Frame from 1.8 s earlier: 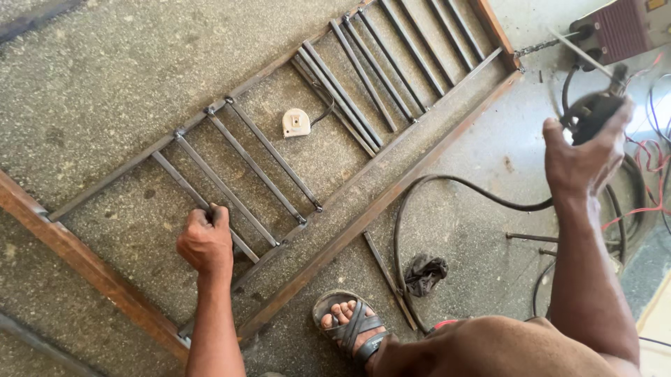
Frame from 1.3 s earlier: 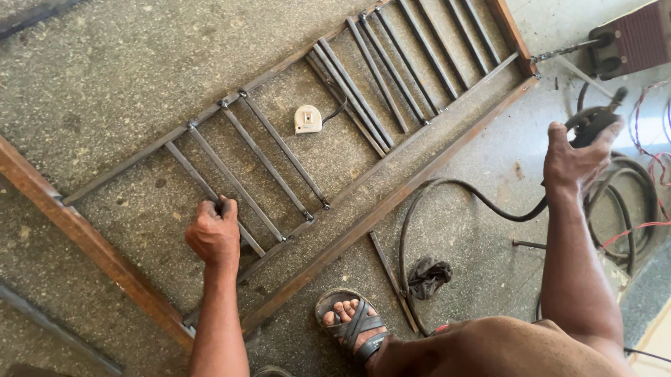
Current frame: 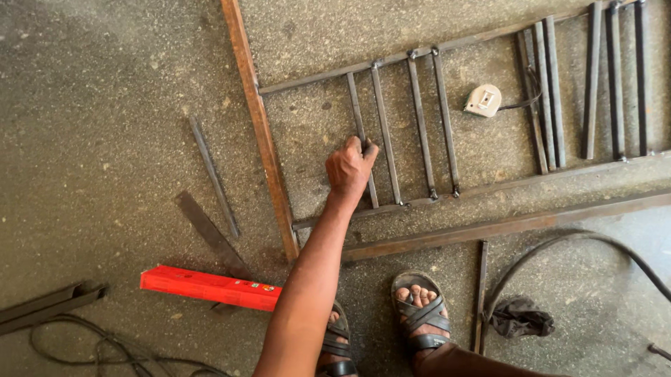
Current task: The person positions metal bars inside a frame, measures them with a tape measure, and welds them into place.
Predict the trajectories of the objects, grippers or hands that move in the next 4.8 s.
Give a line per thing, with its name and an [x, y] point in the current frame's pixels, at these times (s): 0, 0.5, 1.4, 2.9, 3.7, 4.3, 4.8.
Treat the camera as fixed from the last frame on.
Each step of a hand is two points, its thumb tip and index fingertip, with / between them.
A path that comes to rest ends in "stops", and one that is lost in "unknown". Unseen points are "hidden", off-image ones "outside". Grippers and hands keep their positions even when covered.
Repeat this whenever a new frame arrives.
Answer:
black welding electrode holder with rod: hidden hidden [571, 207] [452, 177] [443, 181] stops
short square steel bar: [363, 140] [362, 143] [356, 140] [353, 137] stops
left hand: [372, 142]/[363, 151] [373, 147]/[359, 155] [363, 141]/[355, 152] [361, 140]/[353, 149] stops

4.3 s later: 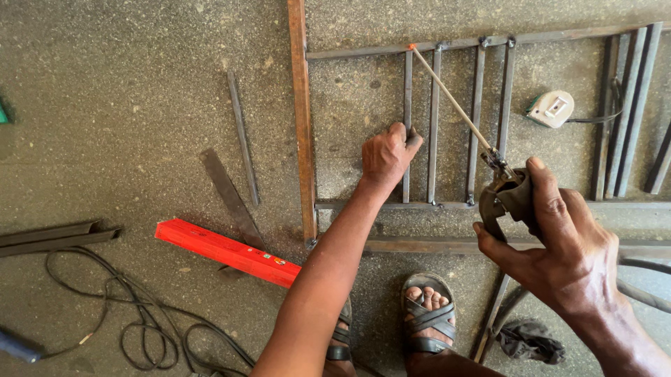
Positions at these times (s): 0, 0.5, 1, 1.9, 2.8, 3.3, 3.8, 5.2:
black welding electrode holder with rod: [512, 199] [511, 201] [507, 202] [500, 204] [514, 211] outside outside [661, 321]
right hand: [488, 224]/[540, 152] [488, 228]/[537, 163] [484, 230]/[535, 164] [479, 232]/[525, 166] [489, 237]/[543, 172] [616, 276]/outside [669, 332]/outside [639, 312]/[670, 306]

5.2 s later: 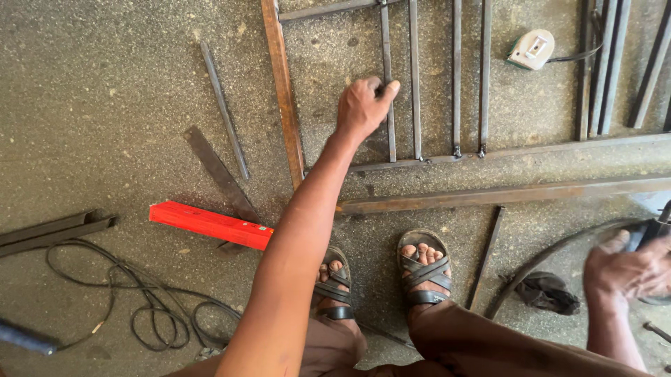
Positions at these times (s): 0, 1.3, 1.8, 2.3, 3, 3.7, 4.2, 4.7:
black welding electrode holder with rod: [650, 237] [606, 230] [606, 230] hidden hidden hidden hidden hidden
white and green tape measure: [532, 49] hidden [496, 300] [571, 143] [559, 124] [559, 120] hidden hidden
short square steel bar: [388, 82] [384, 81] [385, 86] [391, 91] [391, 100] [395, 101] [395, 91] [394, 90]
left hand: [396, 84]/[384, 100] [387, 92]/[383, 95] [389, 94]/[385, 97] [395, 97]/[389, 103] stops
right hand: [629, 231]/[659, 221] [568, 361]/[542, 356] [511, 325]/[491, 339] [539, 152]/[548, 145] [543, 144]/[543, 136] [547, 133]/[547, 128] [569, 50]/[564, 50] [563, 42]/[568, 38]

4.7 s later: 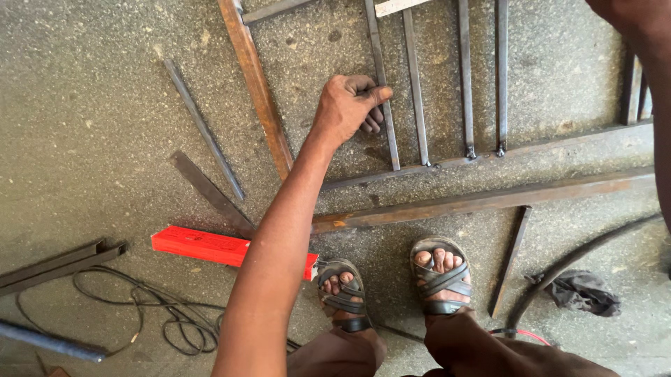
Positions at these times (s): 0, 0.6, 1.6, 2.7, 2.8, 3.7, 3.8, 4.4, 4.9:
white and green tape measure: hidden [600, 81] [579, 106] stops
short square steel bar: [383, 86] [380, 82] [384, 75] [387, 76] [387, 76] [386, 78] [387, 78] [386, 77] [389, 73]
left hand: [387, 92]/[385, 96] [385, 89]/[380, 100] [388, 82]/[383, 90] [392, 79]/[383, 91] [391, 80]/[383, 91] [390, 81]/[383, 89] [391, 80]/[382, 90] [391, 80]/[382, 90] [394, 75]/[384, 84]
right hand: [594, 6]/[601, 0] [596, 90]/[633, 55] [657, 301]/outside [537, 359]/[588, 303] [536, 361]/[584, 305] [537, 367]/[582, 304] [540, 370]/[590, 310] [538, 371]/[581, 312] [546, 369]/[567, 319]

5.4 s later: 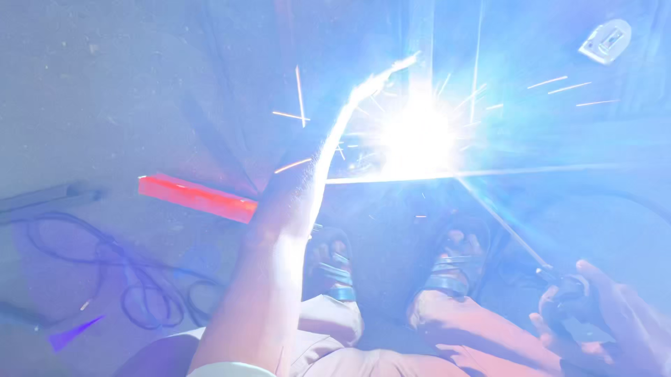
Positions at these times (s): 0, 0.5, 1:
black welding electrode holder with rod: [569, 299] [562, 295] [550, 286]
right hand: [545, 325]/[572, 262] [540, 323]/[546, 274] [528, 305]/[560, 246]

